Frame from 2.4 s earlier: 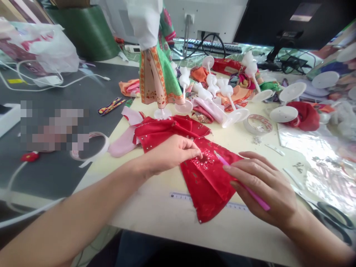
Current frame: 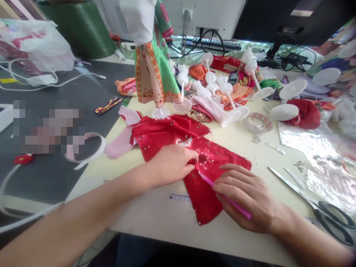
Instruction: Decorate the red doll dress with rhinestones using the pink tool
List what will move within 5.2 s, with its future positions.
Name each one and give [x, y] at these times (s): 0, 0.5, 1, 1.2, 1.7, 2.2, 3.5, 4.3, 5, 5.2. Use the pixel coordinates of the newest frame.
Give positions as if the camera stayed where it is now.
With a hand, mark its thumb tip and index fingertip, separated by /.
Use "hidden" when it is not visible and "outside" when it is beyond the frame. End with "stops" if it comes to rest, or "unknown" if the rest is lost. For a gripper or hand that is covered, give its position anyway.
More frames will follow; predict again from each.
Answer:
pink rhinestone pen tool: [224, 194] [220, 189] [217, 188] [216, 187] [215, 186] [215, 187] [216, 188] [228, 180] [249, 164] [248, 165]
left hand: [193, 165]/[196, 166] [190, 165]/[193, 167] [190, 165]/[193, 167] [190, 165]/[193, 166] [191, 165]/[193, 165] [195, 165]/[193, 166] [194, 165]/[192, 167] [194, 169]/[194, 168] [182, 180]/[195, 170] [181, 182]/[194, 168]
right hand: [222, 193]/[213, 192] [222, 190]/[215, 192] [220, 188]/[211, 188] [219, 188]/[211, 188] [218, 187]/[209, 188] [218, 187]/[208, 188] [219, 189]/[208, 190] [230, 183]/[218, 180] [242, 170]/[235, 163] [241, 170]/[234, 163]

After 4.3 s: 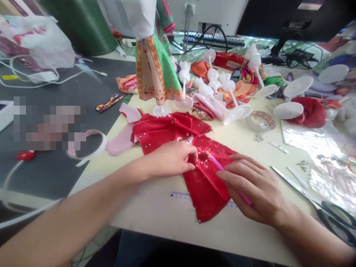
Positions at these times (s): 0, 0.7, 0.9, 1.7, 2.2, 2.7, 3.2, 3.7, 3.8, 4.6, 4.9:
pink rhinestone pen tool: [229, 179] [251, 163] [250, 163] [248, 165] [247, 166] [245, 168] [231, 181] [223, 189] stops
small silver rhinestones: hidden hidden hidden hidden hidden [187, 148] [193, 153] [195, 156] [195, 156] [197, 158] [197, 158]
left hand: [195, 167]/[195, 166] [183, 179]/[196, 168] [182, 180]/[195, 167] [187, 176]/[192, 177] [201, 149]/[204, 153] [189, 145]/[199, 129] [194, 135]/[203, 131] [186, 125]/[203, 131] [185, 125]/[204, 132] [188, 125]/[213, 133] [188, 125]/[214, 135]
right hand: [232, 182]/[219, 178] [244, 168]/[237, 161] [243, 169]/[236, 162] [243, 169]/[233, 164] [243, 172]/[233, 166] [241, 174]/[231, 167] [232, 186]/[217, 181] [227, 194]/[211, 189] stops

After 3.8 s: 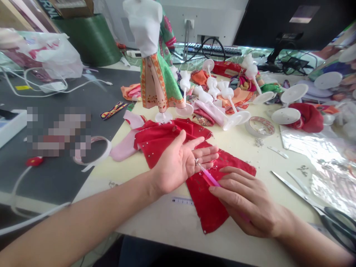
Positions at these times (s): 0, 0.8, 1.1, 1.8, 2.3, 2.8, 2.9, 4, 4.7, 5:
pink rhinestone pen tool: [224, 193] [223, 193] [223, 193] [227, 187] [228, 186] stops
small silver rhinestones: [196, 161] [198, 163] [198, 164] [202, 159] [204, 157] [208, 157] stops
left hand: [186, 131]/[204, 138] [189, 132]/[213, 139] [189, 132]/[214, 141] [200, 143]/[214, 160] [201, 145]/[213, 161] [207, 153]/[214, 161] [209, 158]/[214, 162] [208, 159]/[212, 167] [210, 160]/[213, 168] [210, 161]/[213, 168]
right hand: [228, 198]/[212, 193] [226, 196]/[210, 192] [227, 197]/[211, 193] [230, 194]/[215, 188] [231, 191]/[217, 186] stops

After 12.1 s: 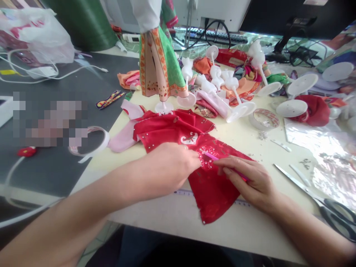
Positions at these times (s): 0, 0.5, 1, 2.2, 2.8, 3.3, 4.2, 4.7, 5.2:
pink rhinestone pen tool: [225, 166] [232, 164] [234, 162] [236, 163] [233, 165] [232, 166] [229, 165] [228, 166] [230, 169]
left hand: [192, 168]/[194, 174] [206, 141]/[212, 148] [208, 145]/[215, 150] [210, 149]/[216, 151] [205, 147]/[212, 153] [211, 149]/[218, 153] [217, 161]/[222, 167] [217, 164]/[220, 172] [215, 159]/[220, 166]
right hand: [227, 170]/[214, 165] [233, 169]/[221, 162] [234, 170]/[223, 160] [236, 171]/[224, 161] [235, 172]/[223, 164] [233, 174]/[220, 165] [231, 176]/[220, 167] stops

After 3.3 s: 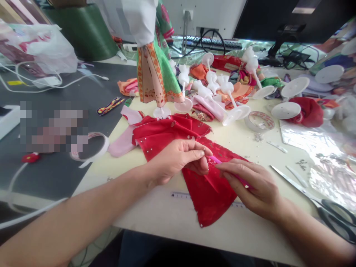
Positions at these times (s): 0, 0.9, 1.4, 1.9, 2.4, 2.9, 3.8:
left hand: [206, 152]/[213, 156] [212, 164]/[217, 170] [212, 166]/[215, 174] [211, 162]/[215, 168] stops

